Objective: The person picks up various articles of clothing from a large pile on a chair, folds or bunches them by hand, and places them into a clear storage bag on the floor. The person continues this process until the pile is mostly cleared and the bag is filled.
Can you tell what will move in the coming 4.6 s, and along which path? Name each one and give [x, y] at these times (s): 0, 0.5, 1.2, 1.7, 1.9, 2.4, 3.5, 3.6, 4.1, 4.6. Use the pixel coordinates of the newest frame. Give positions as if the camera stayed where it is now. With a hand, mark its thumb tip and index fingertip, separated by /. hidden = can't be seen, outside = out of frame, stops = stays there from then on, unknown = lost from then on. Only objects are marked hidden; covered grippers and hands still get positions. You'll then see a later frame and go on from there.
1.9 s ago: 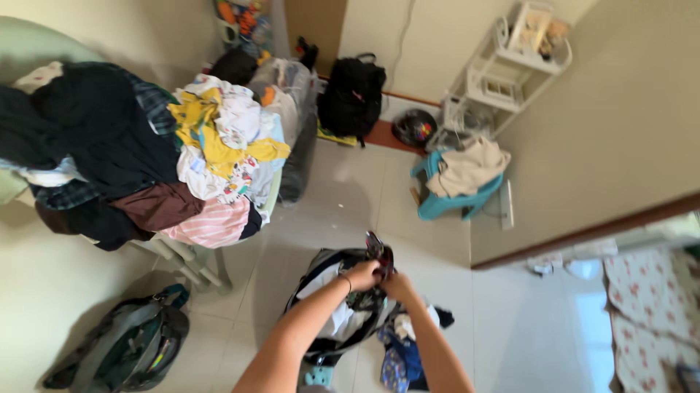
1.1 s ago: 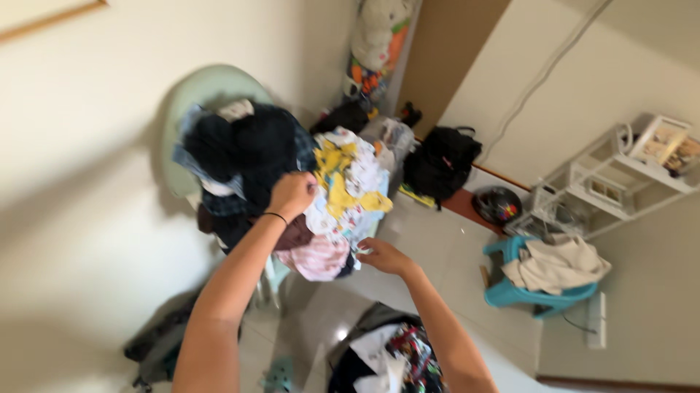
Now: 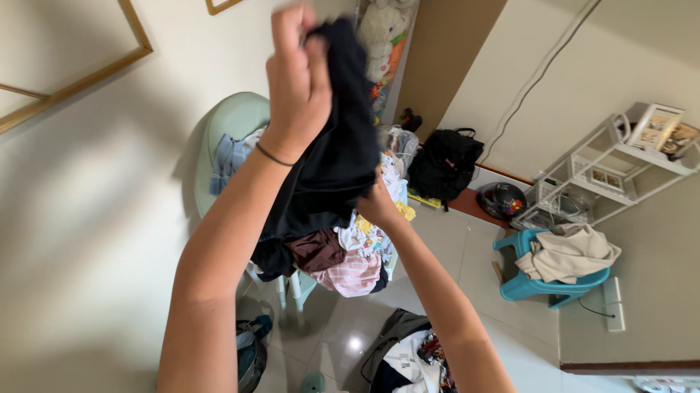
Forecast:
large black garment: [328, 142] [416, 208] [562, 348] [505, 370] [517, 348] [434, 365] [418, 379] stops
white garment with teal print: hidden hidden [343, 201] [343, 201] [343, 201] [343, 201] [312, 176] [312, 176] [352, 214] [381, 222]
light blue shorts: [227, 164] [227, 164] [227, 164] [227, 164] [227, 164] [227, 164] [227, 164] [227, 164] [227, 164] [272, 173]
left hand: [313, 34]/[306, 22] [436, 35]/[423, 46] [537, 252]/[529, 243] [578, 358]/[577, 345] [522, 342]/[521, 330] [428, 336]/[425, 330] [307, 206]/[305, 197] [309, 202]/[309, 194] [335, 195]/[335, 183] [253, 181]/[235, 182]
right hand: [349, 197]/[361, 157] [488, 289]/[496, 272] outside [554, 338]/[558, 325] [573, 327]/[574, 325] [475, 344]/[463, 343] [343, 242]/[340, 233] [342, 243]/[342, 231] [367, 227]/[367, 204] [391, 213]/[391, 216]

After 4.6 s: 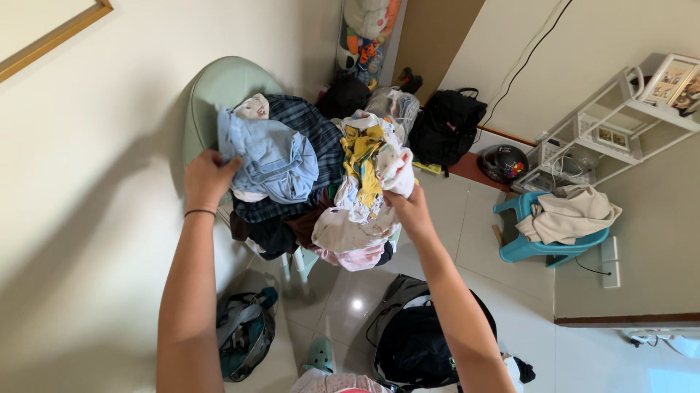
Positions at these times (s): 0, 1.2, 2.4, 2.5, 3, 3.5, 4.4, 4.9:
white garment with teal print: [374, 202] [534, 376] outside stops
light blue shorts: [257, 151] [521, 318] outside outside outside stops
dark gray sock: hidden hidden hidden hidden hidden [271, 151] [280, 139] [337, 165]
left hand: [238, 161]/[219, 163] [571, 309]/[555, 299] [592, 362]/[585, 360] [577, 358]/[572, 358] [567, 349]/[563, 348] [394, 231]/[395, 229] [278, 149]/[273, 140] [328, 167]/[331, 166]
right hand: [385, 191]/[385, 193] outside outside outside [597, 342]/[588, 337] [431, 233]/[426, 222] [342, 172]/[340, 167] [337, 181]/[345, 157]

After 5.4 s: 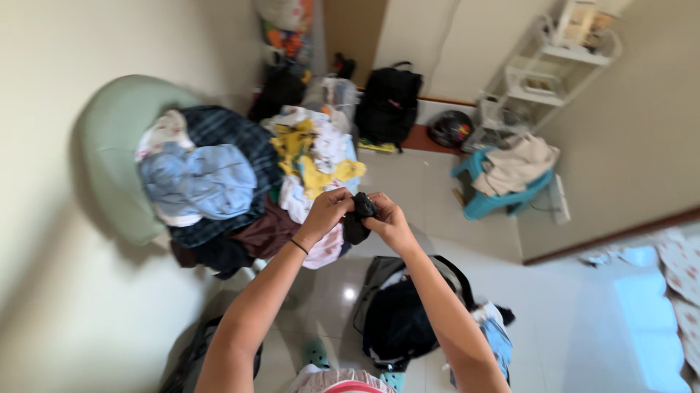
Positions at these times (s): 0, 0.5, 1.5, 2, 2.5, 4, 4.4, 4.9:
dark gray sock: [358, 216] [453, 244] [550, 295] [531, 343] [552, 372] hidden hidden [525, 355]
light blue shirt: [199, 181] [199, 181] [199, 181] [199, 181] [199, 181] [215, 154] [312, 163] [434, 224]
left hand: [353, 203]/[350, 208] [424, 223]/[424, 222] [504, 254]/[503, 255] [472, 267]/[469, 267] [452, 278]/[449, 277] [188, 129]/[191, 134] [294, 71]/[292, 60] [401, 140]/[399, 137]
right hand: [364, 221]/[360, 206] [455, 256]/[456, 233] [564, 322]/[564, 299] [537, 335]/[534, 327] [535, 352]/[540, 346] [322, 237]/[316, 229] [337, 210]/[364, 161] [491, 255]/[493, 249]

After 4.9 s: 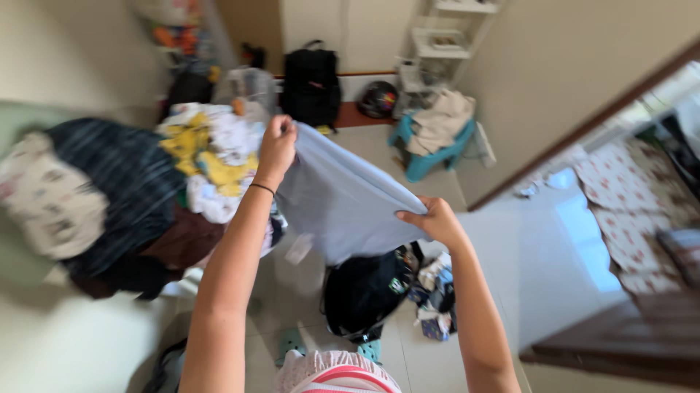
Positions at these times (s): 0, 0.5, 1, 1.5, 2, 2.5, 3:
light blue shirt: [345, 202] [465, 270] [494, 295] [438, 277] stops
white garment with small pink print: [51, 196] [51, 196] [51, 196] [51, 196] [51, 196] [46, 182] [44, 178]
left hand: [295, 129]/[293, 126] [475, 257]/[475, 252] [477, 281]/[479, 270] [423, 253]/[420, 249] [291, 206]/[286, 200] [103, 204]/[102, 194] [84, 186]/[75, 177]
right hand: [399, 218]/[403, 211] [471, 269]/[482, 250] [507, 281]/[520, 284] [456, 234]/[460, 226] [324, 206]/[321, 188] [218, 205]/[211, 189] [209, 200]/[204, 195]

